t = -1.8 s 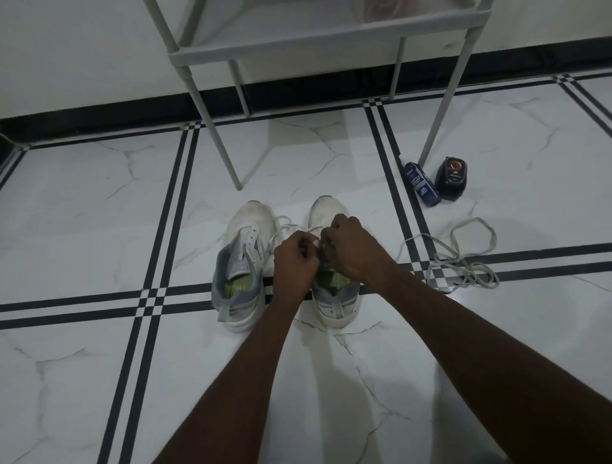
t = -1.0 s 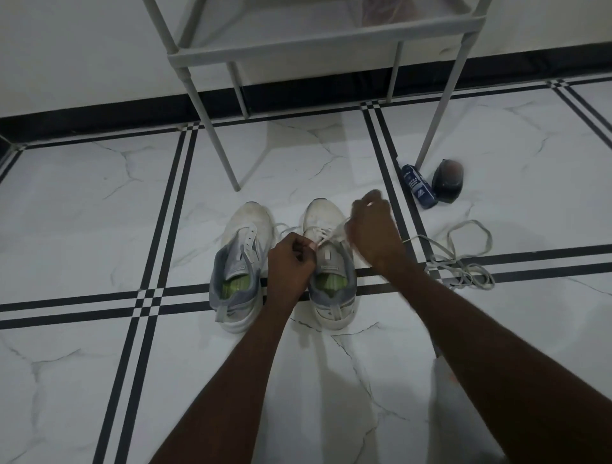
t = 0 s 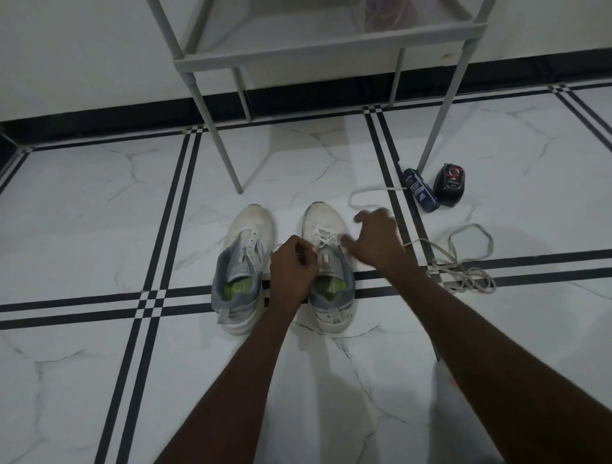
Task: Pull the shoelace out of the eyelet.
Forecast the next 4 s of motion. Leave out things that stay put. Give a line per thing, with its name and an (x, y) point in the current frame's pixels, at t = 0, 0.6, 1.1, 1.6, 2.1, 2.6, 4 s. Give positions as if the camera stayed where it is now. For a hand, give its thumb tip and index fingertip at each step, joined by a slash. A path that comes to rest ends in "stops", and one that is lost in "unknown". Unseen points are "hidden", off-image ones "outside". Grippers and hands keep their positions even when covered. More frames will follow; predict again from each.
white shoelace: (333, 238) (326, 239) (331, 241) (334, 245) (310, 241) (286, 248) (324, 241)
left hand: (308, 251)/(309, 251) (297, 253)/(298, 252) (324, 245)/(321, 245) (331, 248)/(332, 241) (256, 217)/(253, 221) (328, 244)/(328, 239) (311, 238)/(310, 238)
right hand: (339, 235)/(356, 220) (351, 248)/(351, 243) (334, 244)/(338, 249) (340, 243)/(343, 248) (342, 245)/(344, 249) (336, 243)/(340, 248) (338, 246)/(342, 253)

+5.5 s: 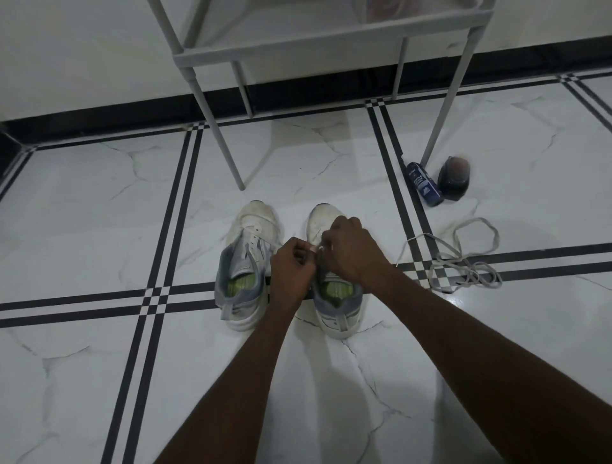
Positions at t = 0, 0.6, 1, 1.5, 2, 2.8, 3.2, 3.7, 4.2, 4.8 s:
white shoelace: (317, 248) (317, 246) (336, 239) (356, 221) (328, 237) (318, 237) (335, 244) (310, 239) (312, 235) (323, 238)
left hand: (311, 251)/(311, 253) (310, 252)/(312, 252) (311, 251)/(310, 252) (309, 252)/(310, 253) (301, 249)/(303, 250) (286, 231)/(290, 233) (335, 242)/(335, 241) (280, 220)/(274, 211) (268, 224)/(273, 222) (303, 236)/(303, 232)
right hand: (325, 244)/(327, 240) (322, 247)/(324, 243) (358, 221)/(364, 211) (375, 207)/(393, 196) (354, 245)/(354, 247) (347, 241)/(356, 254) (348, 243)/(357, 257) (350, 243)/(362, 258) (350, 243)/(365, 256) (348, 248)/(355, 254)

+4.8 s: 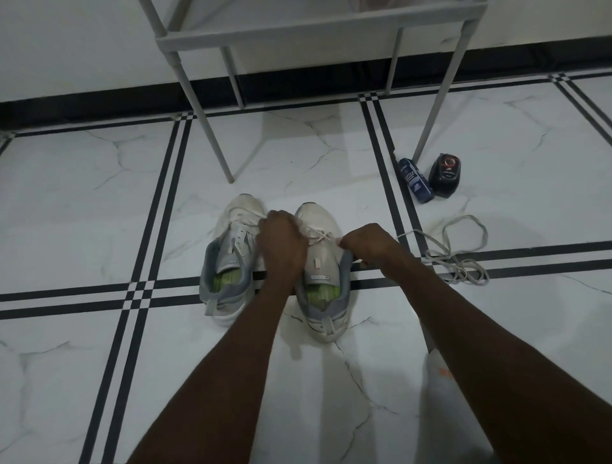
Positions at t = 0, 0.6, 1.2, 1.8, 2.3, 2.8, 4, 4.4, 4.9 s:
white shoelace: (313, 232) (326, 236) (335, 232) (316, 237) (297, 242) (309, 241) (334, 237) (323, 240) (314, 239)
left hand: (291, 230)/(292, 226) (319, 243)/(310, 240) (301, 243)/(304, 249) (299, 244)/(301, 250) (297, 246)/(301, 253) (297, 247)/(300, 251) (292, 249)/(295, 257) (302, 257)/(312, 237) (306, 235)/(294, 244)
right hand: (338, 243)/(344, 249) (334, 243)/(337, 232) (374, 215)/(365, 227) (338, 226)/(341, 231) (315, 242)/(319, 244) (316, 244)/(322, 249) (350, 216)/(369, 204) (340, 252)/(341, 248) (331, 242)/(341, 248)

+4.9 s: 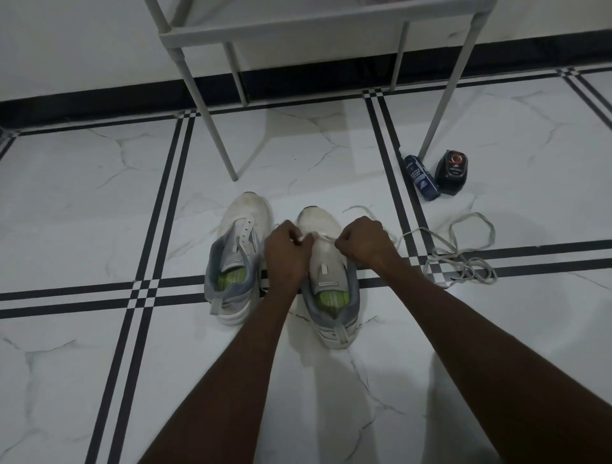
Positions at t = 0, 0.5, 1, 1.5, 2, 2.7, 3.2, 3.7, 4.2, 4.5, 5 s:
white shoelace: (319, 237) (325, 244) (316, 240) (295, 234) (279, 238) (275, 239) (292, 234) (289, 230) (326, 231) (318, 226) (315, 231)
left hand: (312, 233)/(300, 242) (321, 244)/(320, 238) (297, 221)/(289, 206) (251, 216)/(247, 221) (322, 241)/(321, 237) (320, 241)/(317, 234) (281, 220)/(270, 224) (315, 241)/(317, 244) (303, 248)/(310, 262) stops
right hand: (337, 240)/(347, 246) (336, 245)/(345, 256) (339, 246)/(350, 250) (349, 244)/(358, 249) (349, 245)/(355, 255) (346, 244)/(353, 256) (347, 243)/(356, 252) (326, 238)/(321, 233) (380, 199)/(370, 208) (342, 220)/(341, 223) (336, 223)/(338, 224)

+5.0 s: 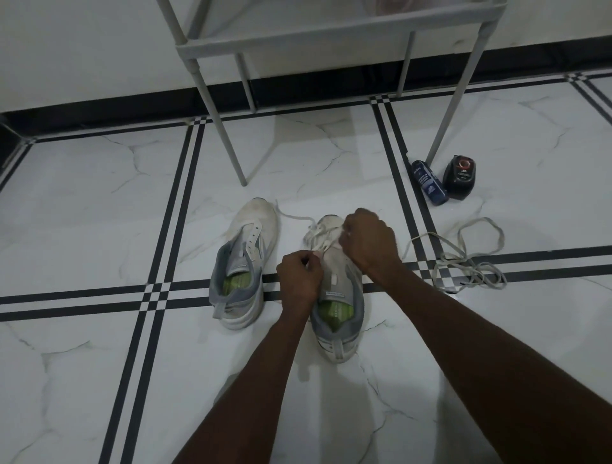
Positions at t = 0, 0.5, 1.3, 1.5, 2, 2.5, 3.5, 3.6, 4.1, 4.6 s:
white shoelace: (324, 235) (325, 243) (320, 242) (320, 238) (306, 228) (338, 243) (319, 248) (323, 245) (338, 228) (336, 216)
left hand: (312, 255)/(320, 269) (316, 252)/(323, 263) (322, 251)/(318, 238) (322, 248)/(322, 248) (312, 225)/(296, 237) (330, 254)/(334, 259) (322, 250)/(322, 250) (322, 253)/(317, 249) (310, 240)/(310, 240) (305, 223)/(306, 230)
right hand: (345, 228)/(347, 229) (335, 247)/(335, 241) (330, 251)/(333, 251) (333, 251)/(331, 255) (337, 253)/(340, 254) (367, 233)/(364, 236) (334, 246)/(336, 248) (336, 243)/(337, 245) (357, 229)/(362, 233) (347, 223)/(351, 226)

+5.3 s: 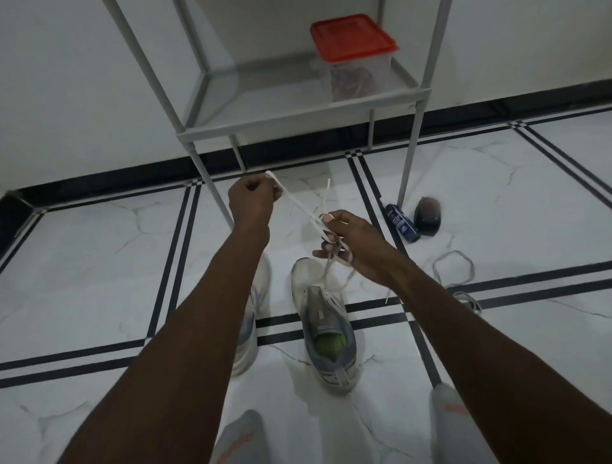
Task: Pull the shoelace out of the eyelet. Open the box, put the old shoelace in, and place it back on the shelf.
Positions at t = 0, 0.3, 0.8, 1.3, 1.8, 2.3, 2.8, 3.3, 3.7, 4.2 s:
white and grey sneaker: (323, 323) (323, 323) (323, 323) (323, 323) (326, 324) (293, 303) (292, 260) stops
white shoelace: (319, 224) (367, 226) (423, 281) (421, 288) (421, 281) stops
clear plastic box with red lid: (354, 59) (354, 59) (354, 59) (354, 59) (354, 59) (354, 59) (354, 59) (350, 52) (350, 64) (339, 39)
left hand: (269, 187)/(273, 183) (300, 229)/(304, 215) (409, 282)/(420, 288) (406, 284)/(417, 290) (316, 282)/(300, 277) (288, 275)/(279, 265) (297, 186)/(297, 190) (313, 9)/(315, 48) (329, 49)/(316, 68) (310, 24)/(316, 25)
right hand: (323, 218)/(321, 224) (370, 215)/(370, 219) (433, 265)/(431, 265) (433, 284)/(435, 288) (341, 296)/(346, 300) (301, 287)/(305, 284) (320, 188)/(330, 186) outside/(386, 3) (374, 23)/(381, 47) (370, 10)/(377, 21)

